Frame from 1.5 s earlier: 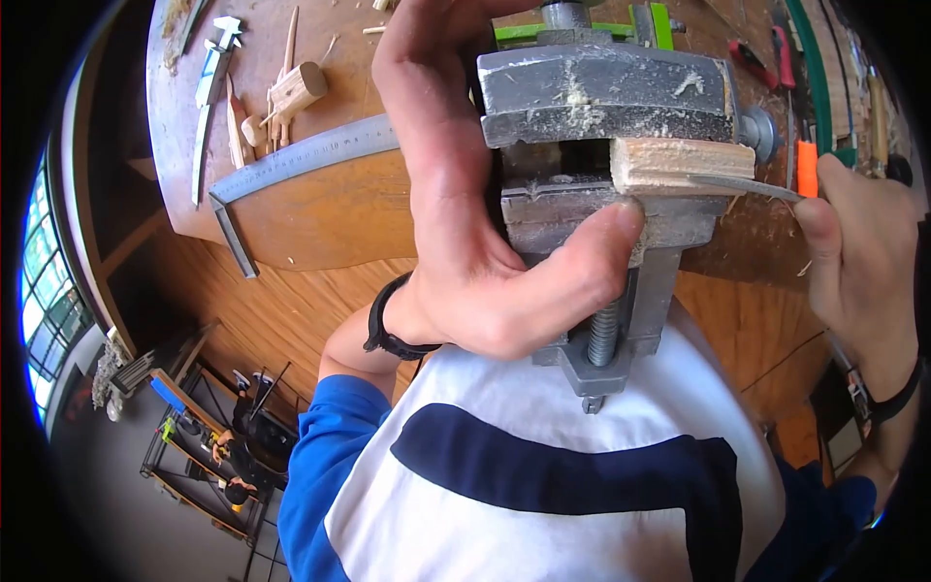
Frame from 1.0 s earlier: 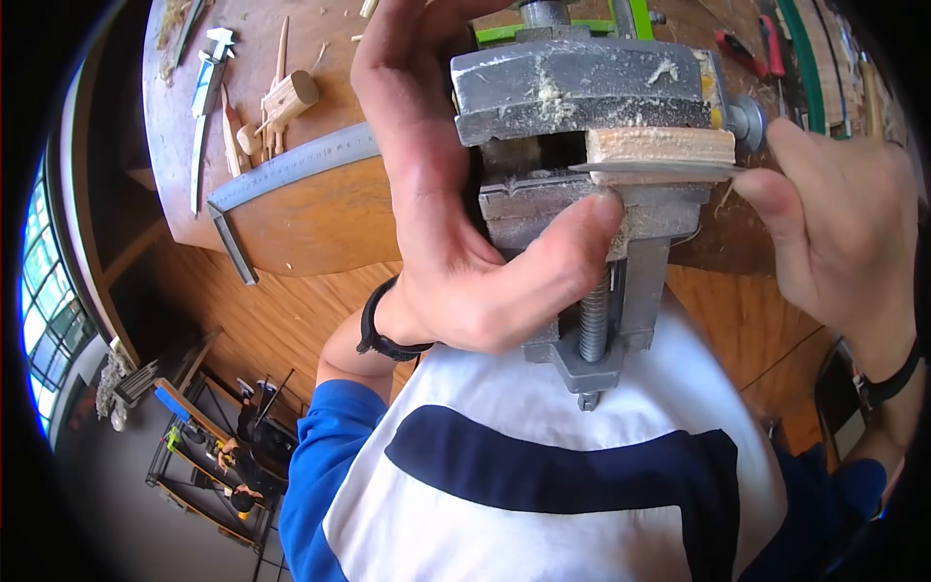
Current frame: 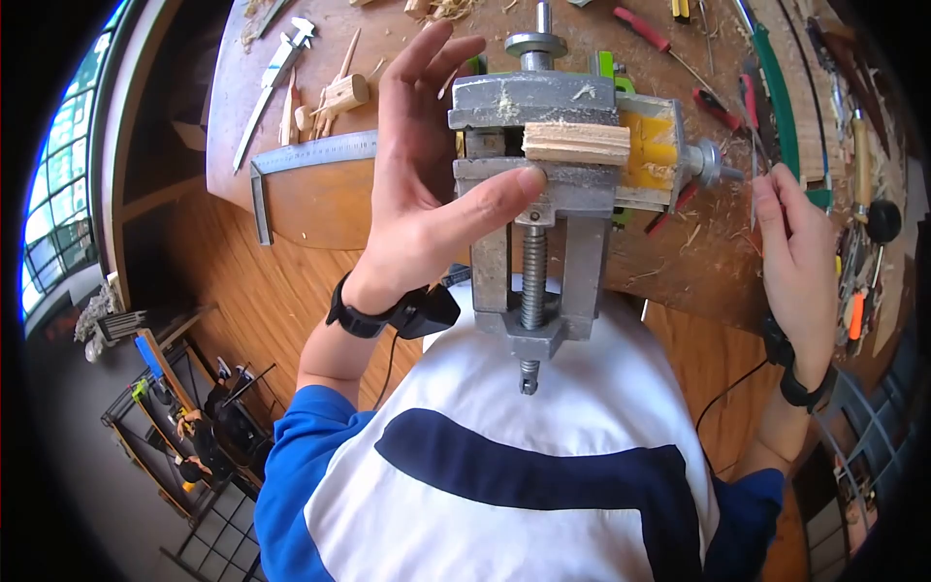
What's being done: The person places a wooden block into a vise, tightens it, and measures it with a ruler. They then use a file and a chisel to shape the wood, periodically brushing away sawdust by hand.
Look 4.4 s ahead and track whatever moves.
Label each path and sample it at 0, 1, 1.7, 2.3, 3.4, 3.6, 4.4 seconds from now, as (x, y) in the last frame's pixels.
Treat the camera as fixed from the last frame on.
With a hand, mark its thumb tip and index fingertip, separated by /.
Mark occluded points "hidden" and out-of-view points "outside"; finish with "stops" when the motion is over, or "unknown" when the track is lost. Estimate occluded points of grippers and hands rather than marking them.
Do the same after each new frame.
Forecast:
metal bench vise with green base: (545, 175) (566, 291) (531, 178) (511, 155) (485, 150) (487, 147) (502, 145)
small wooden block: (576, 143) (585, 151) (575, 85) (587, 107) (588, 121) stops
red-handled needle file: (762, 163) (727, 198) (727, 237) (638, 189) (637, 170) (630, 172) (613, 160)
left hand: (544, 184)/(439, 18) (616, 262)/(479, 44) (527, 180)/outside (486, 189)/(399, 49) (468, 216)/(351, 67) (461, 211)/(348, 72) (432, 218)/(402, 90)
right hand: (758, 183)/(767, 202) (727, 214)/(710, 192) (729, 254)/(722, 214) (665, 249)/(632, 185) (692, 221)/(661, 159) (690, 225)/(648, 164) (640, 256)/(602, 168)

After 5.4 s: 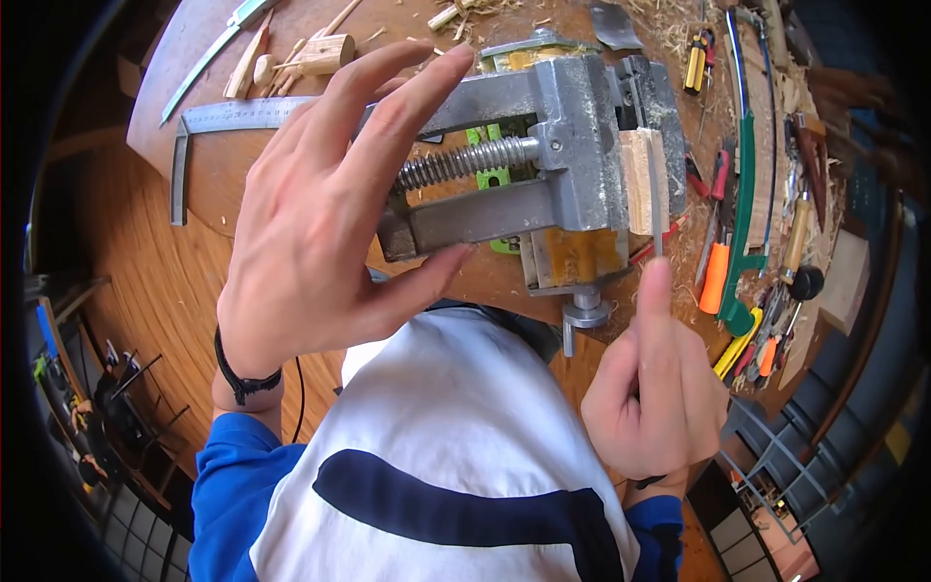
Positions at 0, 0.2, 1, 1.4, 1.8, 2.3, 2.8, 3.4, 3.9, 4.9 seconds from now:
red-handled needle file: (658, 244) (671, 202) (677, 225) (717, 209) (724, 215) (672, 217) (662, 223) (659, 225) (705, 242) (703, 241)
left hand: (432, 237)/(463, 56) (432, 236)/(468, 59) (435, 238)/(462, 50) (437, 236)/(459, 47) (435, 237)/(457, 51) (433, 233)/(465, 49) (453, 246)/(507, 50) (444, 242)/(504, 58) (433, 237)/(477, 54) (435, 236)/(469, 50)
right hand: (653, 326)/(650, 248) (682, 286)/(689, 209) (706, 281)/(705, 224) (714, 283)/(722, 217) (719, 285)/(718, 228) (684, 301)/(672, 230) (658, 320)/(655, 231) (658, 314)/(674, 232) (699, 315)/(711, 245) (707, 293)/(714, 232)

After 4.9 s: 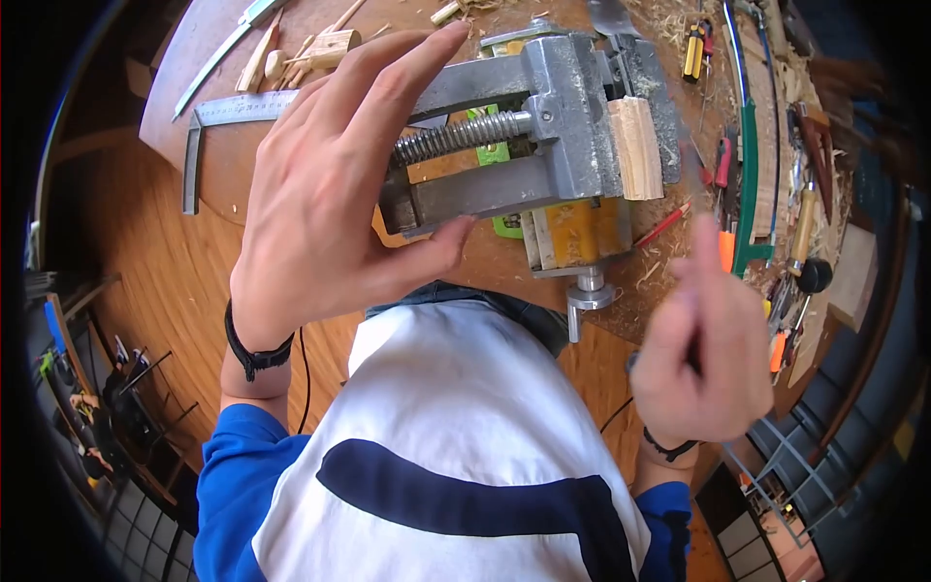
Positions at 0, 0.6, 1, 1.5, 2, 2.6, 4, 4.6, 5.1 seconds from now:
metal bench vise with green base: (553, 151) (565, 143) (565, 142) (562, 144) (561, 156) (561, 160) (544, 88) (529, 14) (525, 28)
small wooden block: (636, 148) (636, 148) (636, 148) (636, 148) (636, 148) (636, 148) outside outside outside
red-handled needle file: (700, 212) (720, 198) (698, 215) (667, 211) (684, 202) (726, 221) (726, 41) (726, 33) (709, 57)
left hand: (436, 211)/(463, 34) (446, 196)/(476, 21) (441, 194)/(478, 22) (464, 195)/(477, 7) (475, 204)/outside (466, 212)/(473, 10) (435, 96)/outside (438, 24)/outside (434, 10)/outside
right hand: (708, 267)/(709, 201) (719, 262)/(725, 203) (678, 275)/(692, 207) (689, 279)/(684, 210) (693, 271)/(702, 205) (703, 267)/(718, 209) (640, 23)/outside (736, 88)/(726, 27) (722, 111)/(706, 56)

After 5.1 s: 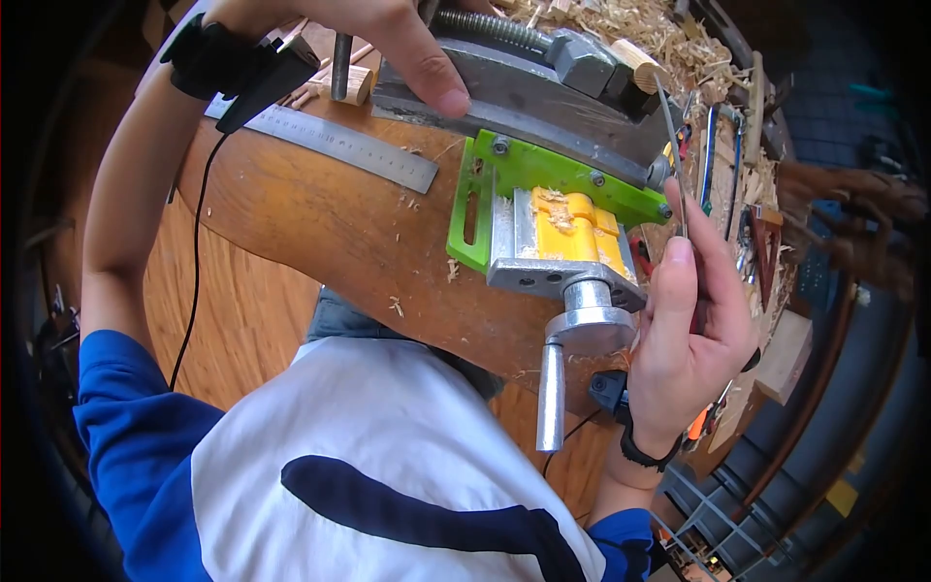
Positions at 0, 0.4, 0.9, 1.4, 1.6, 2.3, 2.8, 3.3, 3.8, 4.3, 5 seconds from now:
left hand: (475, 119)/(482, 71) (479, 128)/(463, 74) (482, 136)/(470, 66) (477, 154)/(484, 71) (505, 126)/(488, 70) (486, 144)/(479, 74) (499, 128)/(481, 72) (506, 124)/(488, 75) (489, 142)/(492, 73) (498, 140)/(492, 70) (489, 148)/(499, 66)

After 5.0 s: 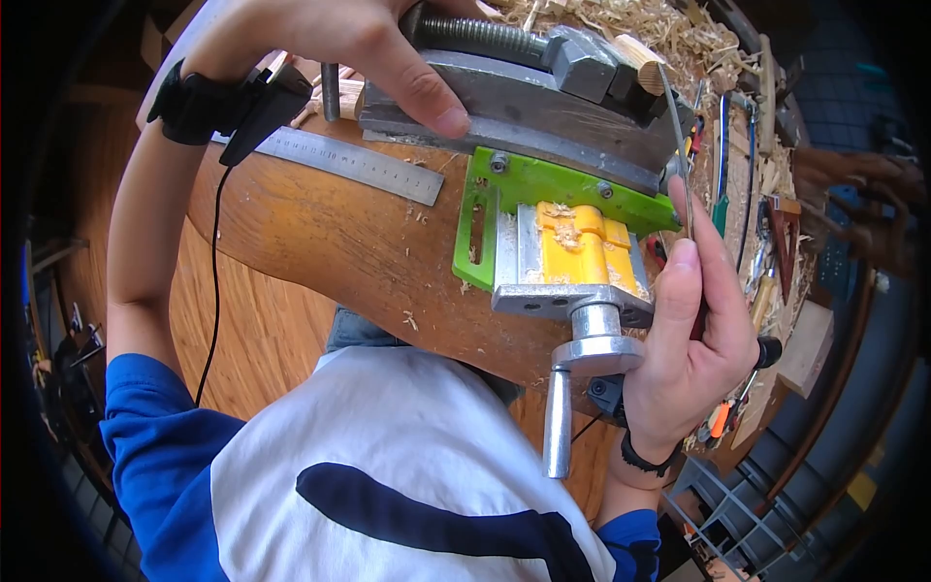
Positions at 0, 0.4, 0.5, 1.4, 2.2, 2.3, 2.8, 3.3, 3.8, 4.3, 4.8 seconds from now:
metal bench vise with green base: (540, 156) (540, 156) (540, 157) (539, 154) (537, 158) (538, 158) (537, 157) (539, 157) (556, 163) (534, 247) (541, 254)
small wooden block: (642, 64) (642, 64) (642, 64) (642, 64) (642, 64) (642, 64) (642, 64) (642, 64) (622, 42) (557, 233) (578, 242)
red-handled needle file: (687, 199) (687, 199) (687, 199) (688, 193) (685, 196) (686, 196) (685, 197) (685, 198) (710, 319) (661, 321) (652, 335)
left hand: (480, 170)/(492, 73) (478, 174)/(497, 77) (477, 174)/(497, 77) (499, 140)/(486, 74) (478, 169)/(490, 78) (484, 152)/(491, 80) (486, 154)/(491, 74) (477, 167)/(485, 75) (433, 130)/(459, 32) (412, 243)/(495, 102) (428, 270)/(497, 138)
right hand: (683, 251)/(680, 193) (681, 251)/(681, 193) (681, 251)/(681, 193) (682, 245)/(680, 191) (678, 250)/(679, 192) (678, 250)/(678, 192) (679, 250)/(677, 191) (678, 249)/(676, 195) (721, 328)/(726, 321) (650, 330)/(668, 334) (676, 357)/(687, 361)

